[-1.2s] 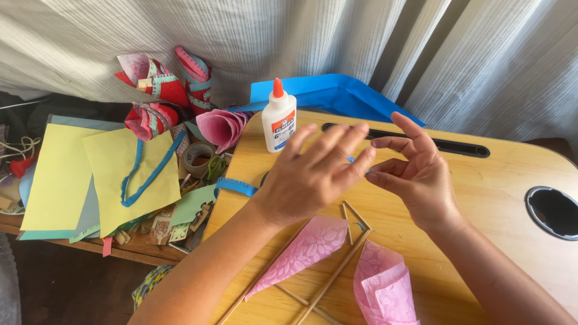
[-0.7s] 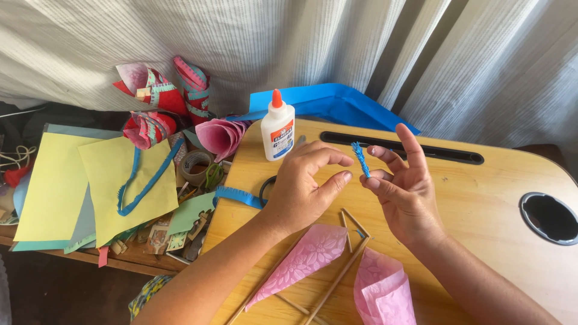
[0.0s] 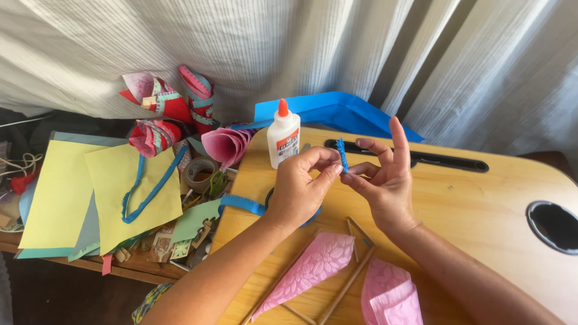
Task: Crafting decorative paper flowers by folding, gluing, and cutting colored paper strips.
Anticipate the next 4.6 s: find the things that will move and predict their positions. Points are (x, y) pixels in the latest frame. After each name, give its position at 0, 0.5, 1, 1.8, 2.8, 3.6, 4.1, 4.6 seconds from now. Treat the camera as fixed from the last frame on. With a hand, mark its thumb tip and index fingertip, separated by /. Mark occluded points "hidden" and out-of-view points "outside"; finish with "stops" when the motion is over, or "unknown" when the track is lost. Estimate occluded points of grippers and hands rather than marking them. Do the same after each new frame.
blue fringed paper stamen on a stick: (342, 156) (342, 149) (342, 149) (344, 147) (339, 150) (323, 138) (325, 138) (340, 145)
left hand: (341, 166)/(345, 163) (333, 170)/(339, 157) (331, 171)/(338, 156) (334, 168)/(337, 162) (337, 157)/(342, 154) (324, 146)/(326, 146) (325, 147)/(327, 146) (336, 157)/(337, 153)
right hand: (346, 179)/(395, 123) (345, 170)/(403, 123) (344, 171)/(399, 124) (346, 169)/(398, 121) (348, 179)/(380, 122) (379, 153)/(367, 124) (365, 167)/(350, 147) (342, 175)/(335, 170)

